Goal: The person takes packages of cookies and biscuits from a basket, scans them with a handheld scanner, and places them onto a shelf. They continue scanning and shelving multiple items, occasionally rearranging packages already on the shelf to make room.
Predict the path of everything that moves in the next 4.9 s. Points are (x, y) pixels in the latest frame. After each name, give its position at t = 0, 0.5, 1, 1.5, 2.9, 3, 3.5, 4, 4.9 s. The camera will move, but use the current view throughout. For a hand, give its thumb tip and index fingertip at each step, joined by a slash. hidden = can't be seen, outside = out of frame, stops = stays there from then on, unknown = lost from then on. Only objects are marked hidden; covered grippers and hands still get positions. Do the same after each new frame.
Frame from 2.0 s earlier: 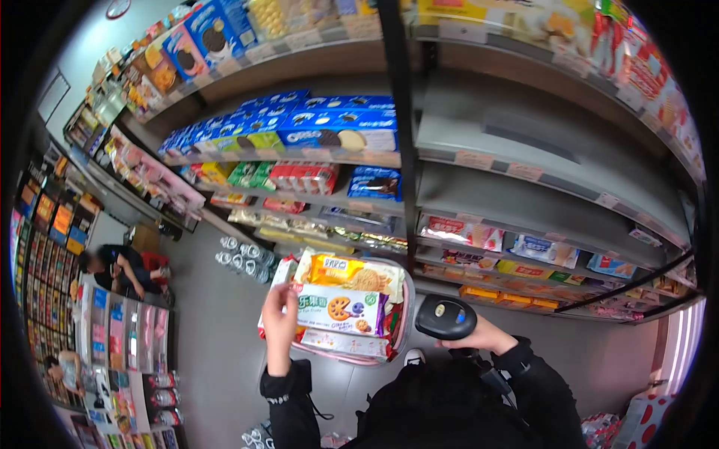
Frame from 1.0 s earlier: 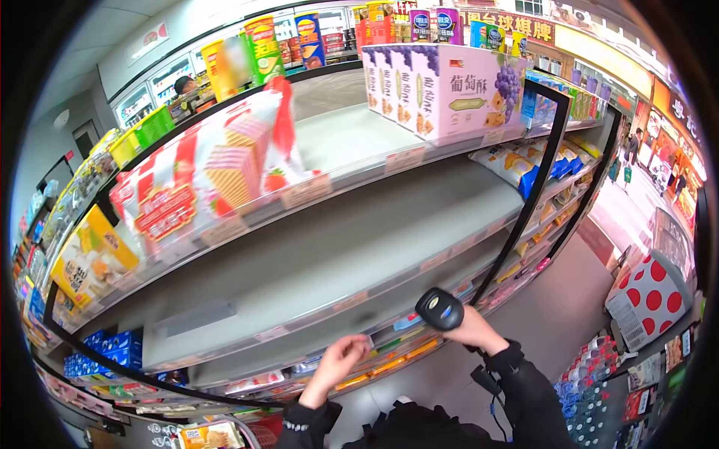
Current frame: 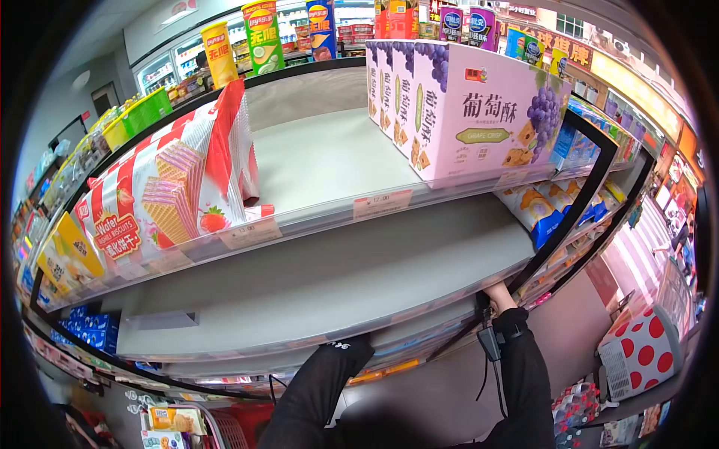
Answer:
black handheld barcode scanner: (483, 303) (468, 309) (418, 363) (315, 439) outside outside outside outside outside
white and purple blueberry cookie pack: hidden hidden (338, 366) (252, 429) outside outside outside outside outside
left hand: (361, 307)/(364, 302) (340, 318)/(348, 315) (302, 377)/(299, 358) (223, 434)/(228, 419) (146, 424)/(159, 419) (146, 427)/(157, 421) (147, 433)/(158, 422) (150, 432)/(159, 423) (178, 434)/(192, 433)
right hand: (471, 276)/(473, 266) (454, 312)/(454, 297) (409, 391)/(414, 362) outside/(306, 429) outside outside outside outside outside

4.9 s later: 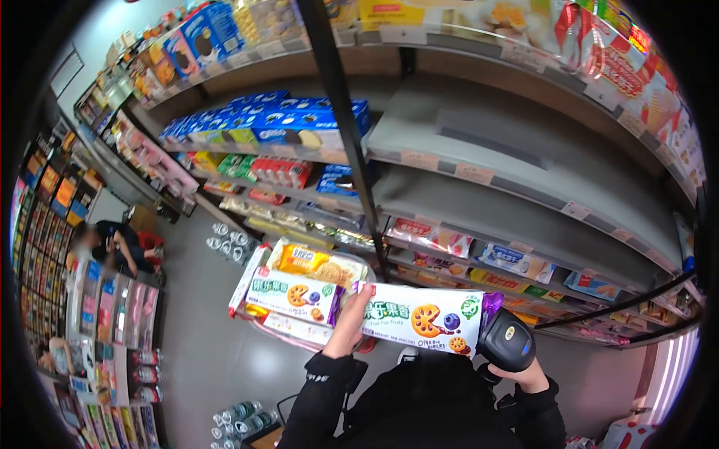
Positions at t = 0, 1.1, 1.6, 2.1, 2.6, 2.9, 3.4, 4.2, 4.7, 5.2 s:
black handheld barcode scanner: (508, 340) (619, 325) (661, 330) (682, 299) (694, 243) (691, 232) (691, 231) (692, 233) (695, 257) (618, 311)
white and purple blueberry cookie pack: (421, 319) (540, 287) (605, 264) (634, 242) (651, 218) (650, 211) (653, 216) stops
left hand: (366, 286)/(380, 290) (516, 275)/(506, 254) (610, 237)/(596, 213) (642, 215)/(633, 210) (661, 214)/(650, 213) (659, 204)/(648, 200) (661, 209)/(650, 206) (663, 228)/(659, 199) (675, 256)/(677, 231) (591, 327)/(584, 302)
right hand: (488, 371)/(497, 327) (604, 352)/(611, 311) (643, 344)/(664, 304) (670, 308)/(681, 288) (688, 257)/(690, 241) (686, 243)/(685, 233) (688, 237)/(686, 233) (688, 243)/(687, 235) (692, 272)/(690, 253) (620, 331)/(613, 307)

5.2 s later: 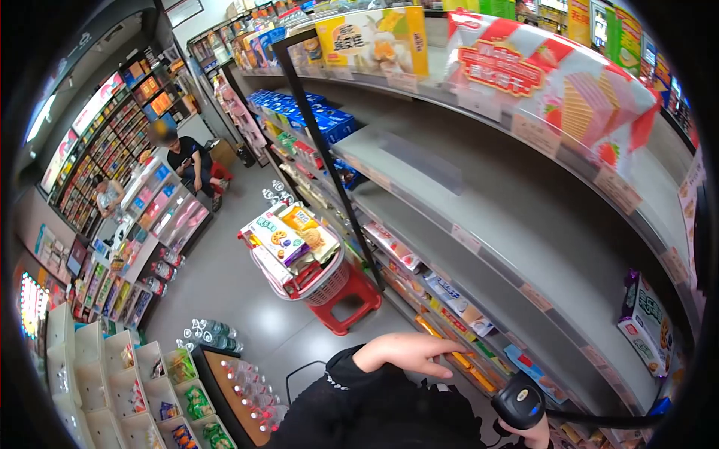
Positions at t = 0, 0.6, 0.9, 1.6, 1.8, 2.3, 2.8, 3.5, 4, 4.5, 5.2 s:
black handheld barcode scanner: (519, 402) (351, 286) (309, 248) (293, 243) (289, 241) (297, 226) (351, 254) (457, 385) (417, 388) (421, 396) (483, 448)
white and purple blueberry cookie pack: (277, 238) (277, 238) (277, 238) (273, 234) (272, 234) (267, 215) (308, 239) (342, 293) (361, 303) (360, 306) (463, 348)
left hand: (447, 378)/(465, 354) (279, 251)/(289, 243) (254, 219)/(254, 216) (269, 216)/(265, 227) (268, 216)/(263, 229) (258, 202)/(261, 210) (287, 226)/(298, 230) (370, 241)/(389, 242) (376, 241)/(407, 235) (373, 244)/(402, 237) (399, 260)/(425, 263)
right hand: (505, 425)/(516, 393) (339, 306)/(344, 284) (302, 260)/(304, 255) (288, 253)/(290, 248) (284, 250)/(287, 244) (287, 238)/(296, 227) (338, 277)/(343, 248) (436, 417)/(450, 364) (415, 427)/(415, 386) (419, 435)/(418, 395) outside/(510, 405)

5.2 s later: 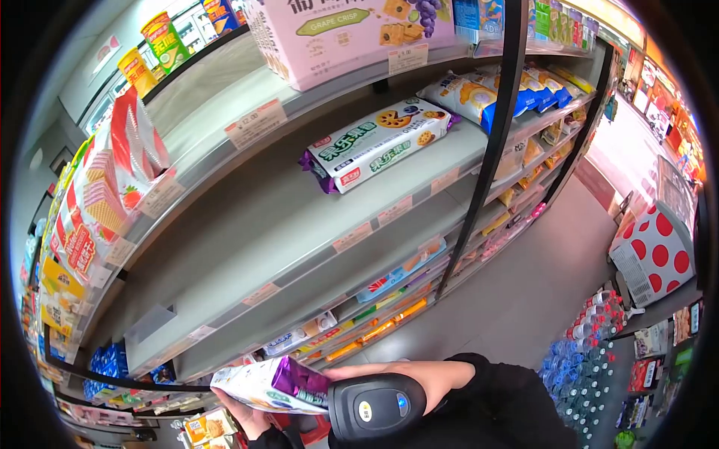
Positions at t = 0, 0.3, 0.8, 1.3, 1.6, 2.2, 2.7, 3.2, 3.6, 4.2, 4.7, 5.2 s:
black handheld barcode scanner: (376, 407) (403, 378) (400, 375) (442, 371) (481, 249) (464, 129) (470, 142) (496, 184) (398, 305) (304, 397) (351, 421) outside
white and purple blueberry cookie pack: (273, 385) (297, 368) (313, 363) (301, 351) (321, 248) (386, 158) stops
left hand: (210, 388)/(226, 365) (227, 375)/(244, 356) (254, 377)/(262, 366) (229, 369)/(248, 346) (231, 277)/(246, 246) (339, 191)/(322, 163) (334, 201)/(310, 180) (308, 237)/(283, 203) (326, 371)/(323, 345) (260, 427)/(262, 414) (263, 441)/(263, 430) outside
right hand: (401, 428)/(336, 369) (409, 404)/(366, 340) (403, 404)/(387, 346) (415, 409)/(428, 343) (457, 301)/(463, 223) (459, 164)/(459, 132) (465, 176)/(467, 142) (474, 208)/(473, 150) (396, 328)/(369, 300) (312, 420)/(303, 395) (362, 444)/(353, 426) outside

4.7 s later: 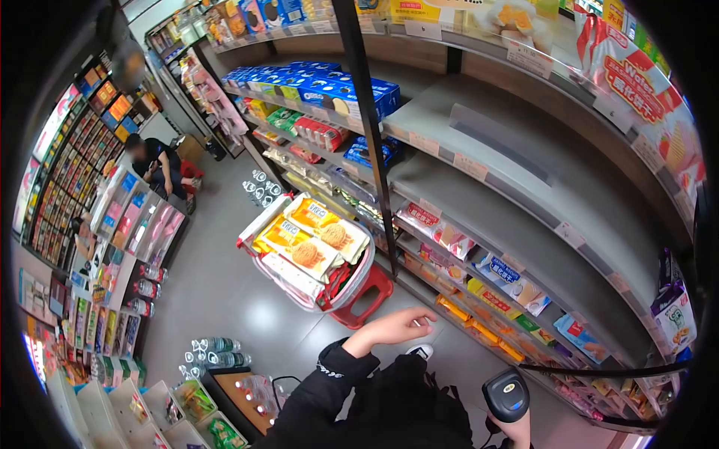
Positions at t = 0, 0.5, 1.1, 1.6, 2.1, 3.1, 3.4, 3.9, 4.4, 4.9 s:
black handheld barcode scanner: (507, 395) (474, 439) (406, 420) (305, 318) (297, 305) (296, 308) (316, 318) (399, 403) outside outside
white and red strawberry cookie pack: (291, 276) (291, 276) (291, 276) (291, 276) (291, 276) (274, 281) (279, 282) (361, 314) (397, 346) (382, 342)
left hand: (430, 330)/(434, 319) (373, 384)/(379, 374) (289, 333)/(295, 328) (259, 281)/(259, 272) (272, 272)/(274, 261) (253, 270)/(258, 260) (256, 261)/(265, 256) (321, 265)/(337, 259) (403, 284)/(432, 292) (438, 277)/(468, 306)
right hand: (488, 416)/(500, 399) outside/(467, 442) (393, 440)/(402, 423) (298, 335)/(303, 317) (290, 320)/(294, 304) (285, 323)/(298, 303) (296, 335)/(314, 314) (364, 414)/(401, 382) outside outside/(461, 436)

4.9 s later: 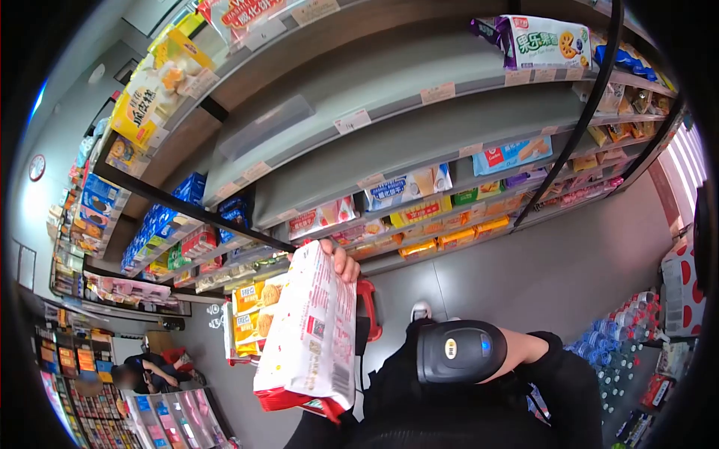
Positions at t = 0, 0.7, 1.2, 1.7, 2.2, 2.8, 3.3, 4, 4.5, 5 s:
black handheld barcode scanner: (461, 351) (373, 328) (349, 304) (382, 281) (523, 194) (532, 71) (545, 94) (573, 111) (570, 131) (541, 146)
white and red strawberry cookie pack: (312, 330) (296, 286) (285, 271) (302, 258) (350, 201) (407, 61) (420, 45) (437, 37) (435, 38) (427, 28)
left hand: (291, 256)/(328, 251) (263, 226)/(297, 220) (253, 211)/(285, 208) (265, 203)/(300, 196) (242, 195)/(267, 174) (320, 66)/(341, 72) (354, 41)/(364, 53) (391, 34)/(372, 31) (400, 67)/(383, 37) (398, 69)/(374, 32)
right hand: (470, 384)/(446, 338) (388, 364)/(364, 326) (360, 337)/(346, 310) (396, 313)/(377, 286) (532, 214)/(478, 178) (535, 106)/(508, 39) (551, 127)/(522, 60) (583, 141)/(550, 86) (572, 157)/(549, 105) (540, 168)/(514, 127)

